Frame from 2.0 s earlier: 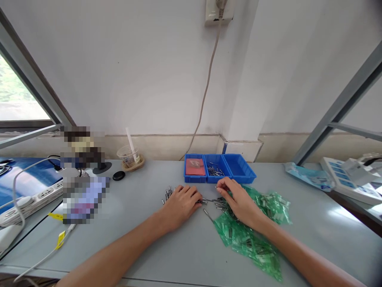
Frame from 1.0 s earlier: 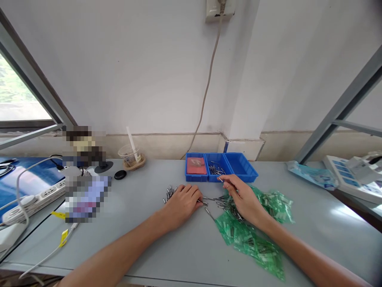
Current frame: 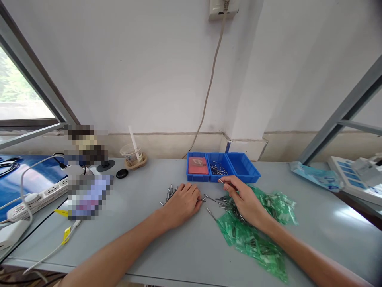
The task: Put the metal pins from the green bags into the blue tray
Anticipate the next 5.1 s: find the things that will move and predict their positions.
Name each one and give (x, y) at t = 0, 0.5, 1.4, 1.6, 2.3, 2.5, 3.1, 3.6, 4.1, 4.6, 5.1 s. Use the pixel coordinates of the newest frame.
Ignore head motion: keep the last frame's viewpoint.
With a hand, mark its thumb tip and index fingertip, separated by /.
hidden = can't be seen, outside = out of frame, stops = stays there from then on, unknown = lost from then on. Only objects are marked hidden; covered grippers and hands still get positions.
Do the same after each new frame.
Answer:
thin metal pin: (222, 181) (222, 181) (223, 180) (223, 179) (224, 179) (225, 179) (226, 180) (229, 175) (225, 179) (231, 174) (229, 177)
left hand: (201, 200)/(199, 201) (201, 200)/(199, 201) (203, 200)/(201, 201) (202, 200)/(201, 201) (203, 198)/(202, 200) (202, 197)/(201, 199) (199, 193)/(199, 196) (200, 190)/(199, 192) (200, 191)/(199, 192) (200, 189)/(200, 191) (197, 190)/(202, 189)
right hand: (226, 184)/(220, 182) (226, 183)/(220, 181) (228, 182)/(221, 180) (227, 183)/(221, 180) (229, 181)/(224, 179) (230, 180)/(228, 185) (230, 180)/(227, 184) (232, 178)/(229, 181) (230, 181)/(229, 185) (234, 176)/(230, 181) (230, 180)/(230, 184)

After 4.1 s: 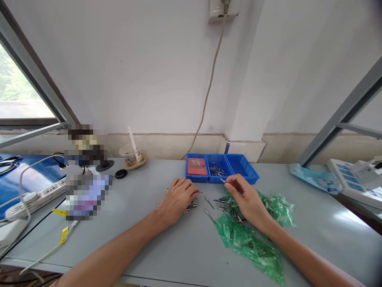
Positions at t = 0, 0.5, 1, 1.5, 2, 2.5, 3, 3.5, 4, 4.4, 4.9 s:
thin metal pin: (223, 181) (229, 175) (228, 179) stops
left hand: (198, 192)/(198, 193) (198, 191)/(199, 192) (195, 191)/(200, 190) (198, 192)/(199, 192) (196, 190)/(192, 199) (197, 191)/(195, 193) (196, 188)/(193, 195) (197, 189)/(197, 191) (197, 190)/(200, 190) (198, 190)/(197, 191) (199, 192)/(194, 195)

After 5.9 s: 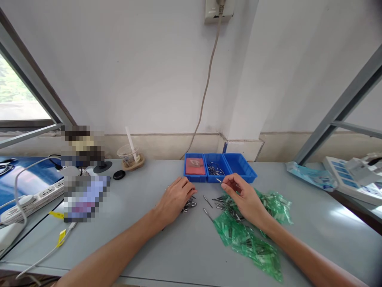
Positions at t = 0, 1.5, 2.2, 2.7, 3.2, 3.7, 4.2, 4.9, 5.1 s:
thin metal pin: (220, 181) (221, 180) (219, 182) (224, 175) (225, 175) (224, 175) (225, 182) (227, 172) (222, 179)
right hand: (224, 183)/(224, 185) (225, 182)/(225, 185) (224, 182)/(223, 186) (228, 179)/(224, 184) (228, 179)/(225, 183) (228, 179)/(225, 183) (225, 182)/(228, 185) (230, 178)/(227, 181) (225, 182)/(227, 181)

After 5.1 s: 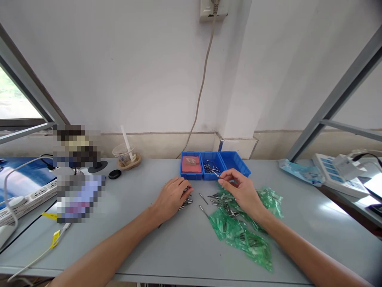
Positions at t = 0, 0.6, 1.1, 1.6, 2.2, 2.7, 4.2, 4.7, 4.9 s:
pile of loose metal pins: (178, 199) (178, 199) (178, 199) (178, 199) (180, 199) (180, 196) (186, 201) stops
left hand: (192, 189)/(190, 191) (195, 192)/(192, 195) (194, 191)/(192, 193) (192, 190)/(190, 192) (201, 212)/(195, 193) (197, 201)/(192, 198) (200, 206)/(202, 191) (199, 204)/(198, 198) (199, 202)/(198, 199)
right hand: (219, 179)/(221, 179) (217, 178)/(214, 178) (211, 194)/(212, 200) (217, 182)/(218, 186) (219, 181)/(215, 181) stops

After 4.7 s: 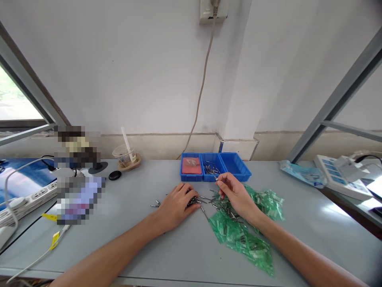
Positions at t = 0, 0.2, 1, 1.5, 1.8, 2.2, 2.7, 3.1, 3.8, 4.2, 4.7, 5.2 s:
left hand: (200, 205)/(198, 199) (199, 203)/(198, 200) (197, 199)/(196, 199) (196, 197)/(196, 198) (194, 194)/(194, 196) (192, 192)/(194, 193) (191, 192)/(194, 192) (188, 192)/(194, 191) (188, 190)/(192, 193) (188, 191)/(193, 193) (189, 191)/(193, 193) (193, 193)/(193, 194)

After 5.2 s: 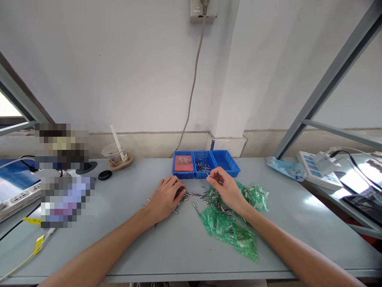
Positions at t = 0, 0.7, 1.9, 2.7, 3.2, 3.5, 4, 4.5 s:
thin metal pin: (208, 177) (208, 178) (210, 169) hidden hidden hidden hidden hidden
thin metal pin: hidden hidden hidden (199, 192) (202, 178) (203, 178) (208, 171) (208, 172)
left hand: (185, 189)/(185, 190) (190, 197)/(187, 190) (188, 195)/(188, 192) (188, 195)/(186, 193) (195, 209)/(196, 193) (193, 209)/(201, 202) (189, 201)/(189, 201) (188, 198)/(189, 193)
right hand: (209, 176)/(212, 179) (208, 178)/(212, 179) (212, 170)/(212, 180) (203, 190)/(203, 195) (207, 179)/(206, 181) (206, 178)/(207, 180) (209, 173)/(209, 179) (209, 173)/(209, 178)

